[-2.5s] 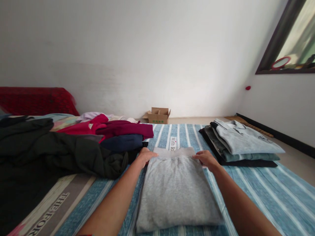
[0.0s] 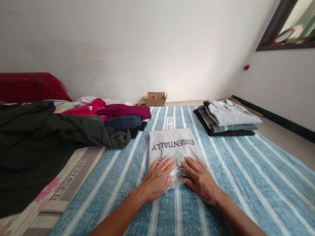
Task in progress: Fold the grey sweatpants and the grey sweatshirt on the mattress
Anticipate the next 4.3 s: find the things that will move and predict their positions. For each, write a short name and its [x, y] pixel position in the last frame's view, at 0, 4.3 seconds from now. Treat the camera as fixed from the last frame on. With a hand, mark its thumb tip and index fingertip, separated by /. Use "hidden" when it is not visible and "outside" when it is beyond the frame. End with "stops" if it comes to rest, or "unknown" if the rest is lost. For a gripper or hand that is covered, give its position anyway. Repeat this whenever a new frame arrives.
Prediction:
left hand: [172, 178]/[176, 165] [160, 146]/[160, 145]

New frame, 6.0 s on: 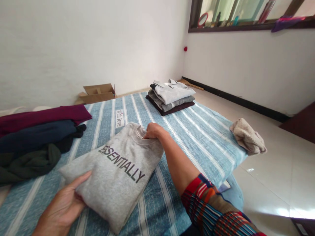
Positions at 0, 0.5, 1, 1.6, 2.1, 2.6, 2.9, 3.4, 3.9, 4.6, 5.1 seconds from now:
grey sweatshirt with ESSENTIALLY print: [120, 172] [102, 170] [115, 173] [110, 176] [113, 176] stops
right hand: [142, 141]/[147, 135] [131, 130]/[134, 124] [132, 138]/[135, 135] [106, 175]/[112, 158] [103, 186]/[108, 166] [104, 185]/[108, 167] [105, 184]/[108, 168] [118, 173]/[116, 163] [131, 160]/[133, 151] [132, 159]/[133, 152] [133, 156]/[132, 151]

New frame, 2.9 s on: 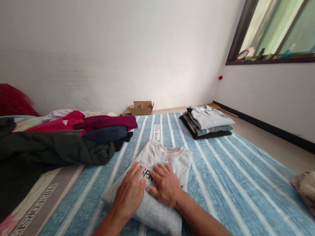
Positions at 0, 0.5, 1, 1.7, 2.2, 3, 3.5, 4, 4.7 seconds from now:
left hand: [144, 176]/[146, 168] [154, 176]/[151, 165] [160, 181]/[152, 167] [169, 180]/[159, 164] [170, 181]/[158, 163] [171, 183]/[159, 163] [172, 184]/[159, 163] [170, 182]/[159, 163] [163, 178]/[149, 164]
right hand: [146, 189]/[148, 174] [154, 182]/[154, 171] [165, 173]/[167, 165] [166, 173]/[167, 165] [167, 170]/[166, 164] [170, 168]/[167, 164] [174, 170]/[170, 167] [173, 169]/[170, 166] [172, 173]/[171, 169]

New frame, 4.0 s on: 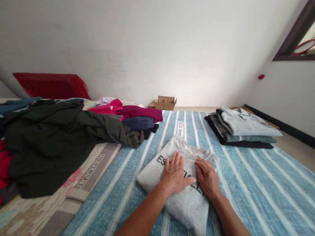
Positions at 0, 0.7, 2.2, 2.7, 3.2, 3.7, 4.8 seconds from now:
left hand: [194, 178]/[183, 156] [187, 172]/[173, 155] unknown

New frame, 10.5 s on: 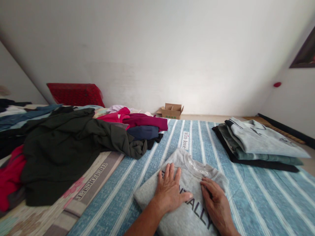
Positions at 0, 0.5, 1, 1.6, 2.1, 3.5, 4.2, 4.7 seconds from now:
right hand: [203, 188]/[199, 184] [203, 188]/[199, 184] [204, 188]/[199, 183] [203, 188]/[199, 183] [203, 187]/[199, 183] [204, 186]/[200, 183] [204, 185]/[199, 182] [227, 182]/[224, 179]

